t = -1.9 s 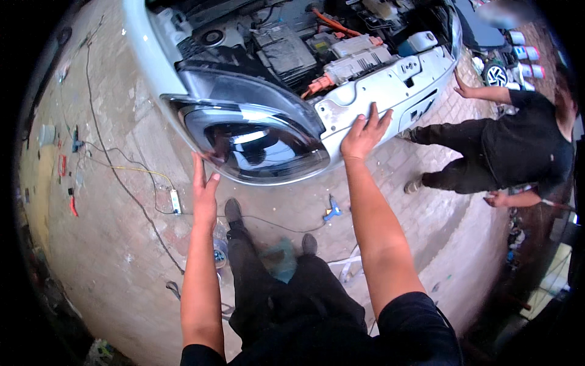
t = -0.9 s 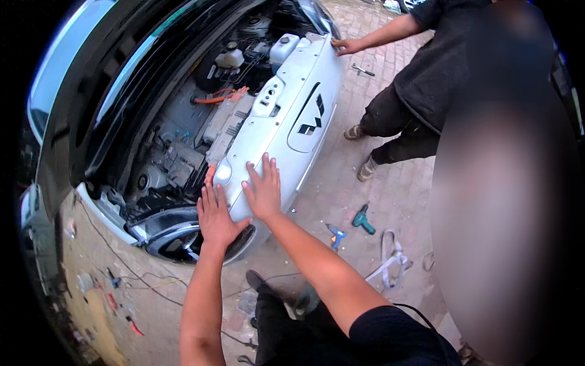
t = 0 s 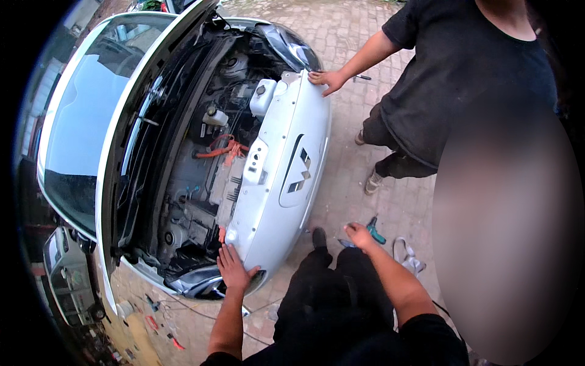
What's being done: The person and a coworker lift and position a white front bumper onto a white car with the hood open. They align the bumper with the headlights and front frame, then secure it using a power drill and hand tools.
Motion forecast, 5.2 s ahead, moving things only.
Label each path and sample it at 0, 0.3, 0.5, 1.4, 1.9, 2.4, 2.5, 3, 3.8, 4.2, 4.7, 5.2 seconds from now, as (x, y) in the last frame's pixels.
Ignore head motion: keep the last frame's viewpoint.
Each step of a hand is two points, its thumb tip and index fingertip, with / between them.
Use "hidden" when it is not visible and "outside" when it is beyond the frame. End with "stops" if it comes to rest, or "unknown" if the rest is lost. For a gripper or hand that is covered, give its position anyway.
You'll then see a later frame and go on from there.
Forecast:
white front bumper: (283, 169) (284, 164) (287, 162) (289, 161) (287, 158) (286, 175) (281, 176) (286, 168) (294, 152) (294, 153) stops
charging port door with emblem: (298, 172) (298, 172) (298, 172) (302, 174) (309, 166) (317, 240) (316, 245) (322, 236) (318, 241) stops
left hand: (259, 267)/(229, 243) (258, 266)/(227, 243) (268, 237)/(238, 216) (278, 217)/(236, 197) (272, 207)/(238, 196) (260, 205)/(230, 195) (258, 202)/(229, 193) (269, 193)/(257, 163) (279, 187)/(263, 163) (274, 187)/(265, 163) (320, 198)/(305, 182) (360, 208)/(361, 203)
right hand: (344, 226)/(348, 227) (338, 195)/(338, 198) (327, 179)/(325, 185) (307, 186)/(311, 182) (321, 156)/(326, 156) (346, 251)/(344, 245) (346, 251)/(342, 248) (317, 214)/(307, 203) (296, 178)/(289, 164) (300, 179)/(287, 165) (335, 170)/(332, 169) (344, 169)/(343, 172)

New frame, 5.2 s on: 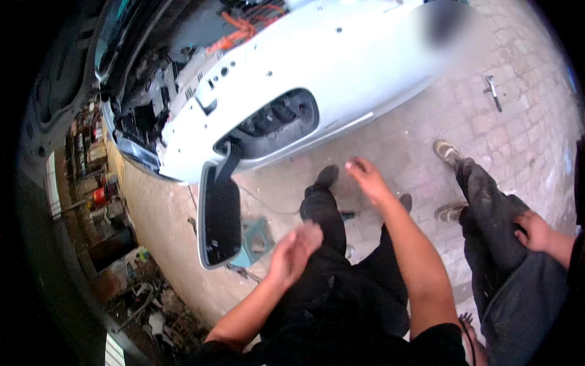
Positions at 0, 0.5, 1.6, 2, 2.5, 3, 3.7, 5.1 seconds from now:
white front bumper: (297, 96) (298, 99) (288, 114) (287, 110) (286, 109) (287, 107) (283, 104) (283, 103)
left hand: (291, 235)/(309, 225) (298, 159)/(314, 147) (287, 139)/(284, 115) (286, 140)/(283, 115) (290, 135)/(285, 110) (286, 136)/(283, 114) (283, 141)/(280, 122) (302, 165)/(311, 161)
right hand: (351, 162)/(353, 159) (351, 153)/(350, 137) (299, 88)/(244, 70) (291, 93)/(241, 71) (291, 94)/(240, 73) (290, 92)/(246, 70) (295, 92)/(247, 66) (302, 81)/(258, 58)

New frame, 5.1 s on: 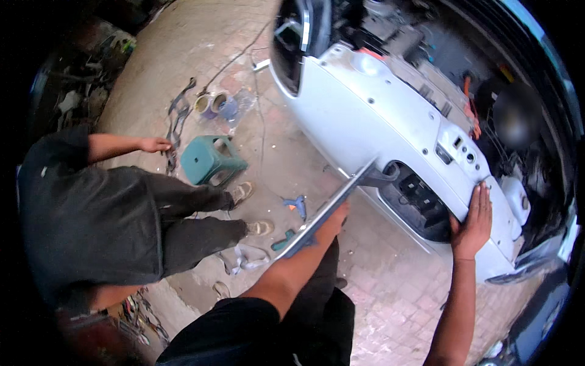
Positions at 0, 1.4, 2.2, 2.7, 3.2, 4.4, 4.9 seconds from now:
white front bumper: (402, 165) (388, 156) (360, 129) (341, 128) (348, 133) (408, 181) (426, 191)
left hand: (341, 197)/(347, 201) (341, 138)/(332, 115) (334, 148)/(330, 126) (292, 99)/(293, 83) (292, 116)/(302, 104) (331, 137)/(334, 100) (313, 118)/(321, 96)
right hand: (458, 215)/(480, 186) (452, 233)/(477, 211) (339, 133)/(341, 141) (362, 124)/(359, 139) (356, 127)/(356, 142) (424, 238)/(421, 233) (458, 229)/(453, 229)

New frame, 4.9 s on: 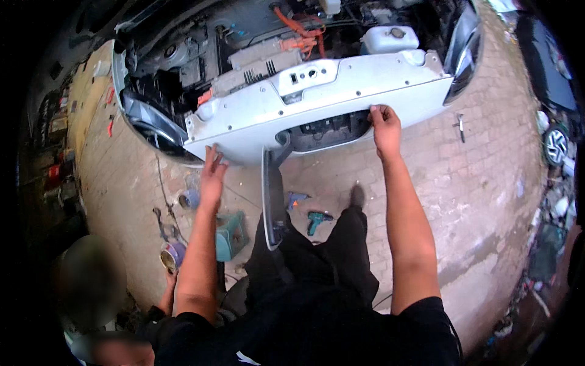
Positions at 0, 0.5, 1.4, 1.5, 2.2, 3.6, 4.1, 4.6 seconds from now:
white front bumper: (320, 119) (325, 124) (340, 145) (342, 145) (340, 145) (327, 138) (336, 142) (332, 142)
left hand: (223, 166)/(213, 150) (318, 187)/(317, 181) (301, 151)/(277, 156) (300, 151)/(277, 156) (299, 146)/(277, 149) (336, 132)/(332, 136) (326, 134)/(323, 135) (314, 133)/(314, 136)
right hand: (371, 109)/(370, 111) (364, 105)/(363, 78) (372, 101)/(376, 87) (372, 101)/(376, 87) (370, 92)/(372, 80) (371, 91)/(348, 68) (368, 89)/(353, 59) (375, 103)/(375, 84)

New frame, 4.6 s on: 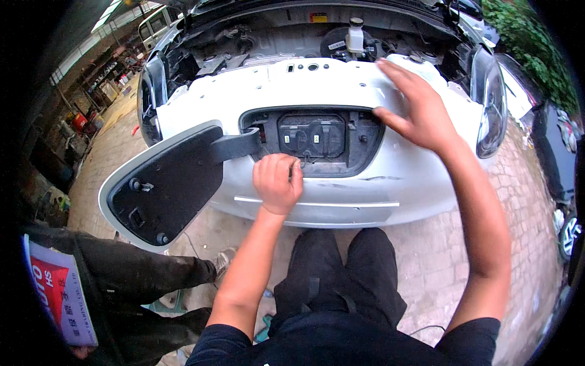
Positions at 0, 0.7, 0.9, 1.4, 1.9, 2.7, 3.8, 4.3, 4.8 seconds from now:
small black fasteners: hidden hidden (171, 306) (171, 306) (171, 306) (171, 306) hidden hidden (264, 285)
left hand: (298, 161)/(295, 161) (289, 162)/(291, 159) (288, 169)/(291, 162) (305, 160)/(298, 158) (308, 159)/(298, 158) (309, 166)/(300, 157) (266, 270)/(281, 259) (288, 282)/(302, 278) (260, 281)/(264, 283)
right hand: (389, 112)/(386, 71) (323, 254)/(321, 249) (326, 251)/(323, 249) (333, 259)/(333, 256) (340, 212)/(341, 196) (338, 211)/(342, 191) (209, 319)/(197, 309) (299, 293)/(299, 289) (339, 279)/(341, 272)

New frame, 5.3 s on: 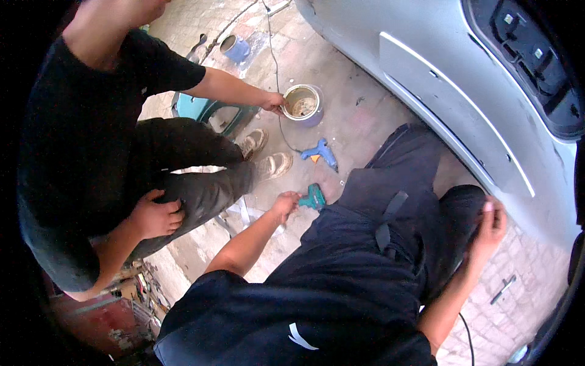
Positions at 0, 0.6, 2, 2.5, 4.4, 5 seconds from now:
small black fasteners: (325, 165) (312, 167) hidden hidden hidden hidden
left hand: (298, 194)/(301, 198) (308, 159)/(319, 158) (513, 52)/(509, 48) (429, 124)/(426, 128) (215, 289)/(214, 282) (351, 365)/(348, 351)

